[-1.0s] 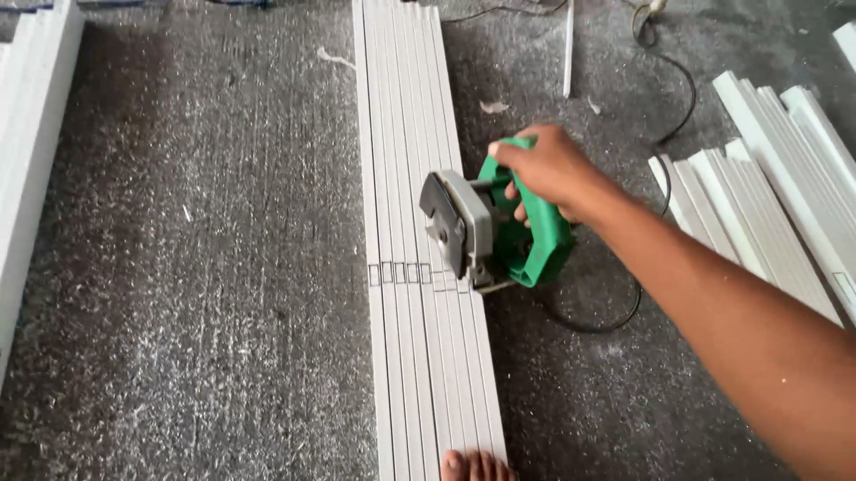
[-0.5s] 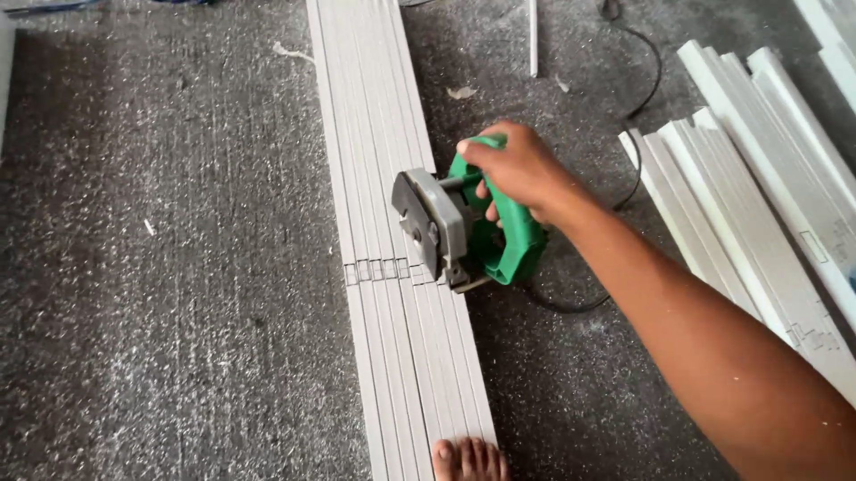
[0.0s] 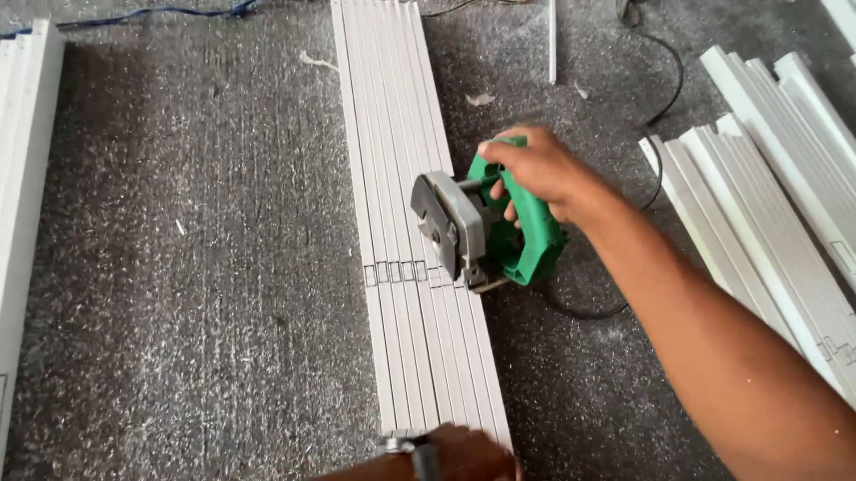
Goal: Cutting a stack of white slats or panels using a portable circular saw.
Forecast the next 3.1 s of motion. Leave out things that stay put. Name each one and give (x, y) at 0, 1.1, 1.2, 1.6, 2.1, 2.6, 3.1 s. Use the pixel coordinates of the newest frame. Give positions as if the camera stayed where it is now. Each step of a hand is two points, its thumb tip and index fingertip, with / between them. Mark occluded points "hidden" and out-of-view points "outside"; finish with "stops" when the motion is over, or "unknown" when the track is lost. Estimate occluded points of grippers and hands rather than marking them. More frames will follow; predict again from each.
green portable circular saw: (488, 220) (502, 238) (512, 241) (528, 269) (531, 280) (531, 273) (537, 275)
right hand: (484, 148)/(490, 145) (518, 187)/(516, 170) (533, 192)/(529, 180) (558, 226)/(563, 201) (551, 243)/(553, 221) (555, 237)/(556, 221) (558, 237)/(555, 247)

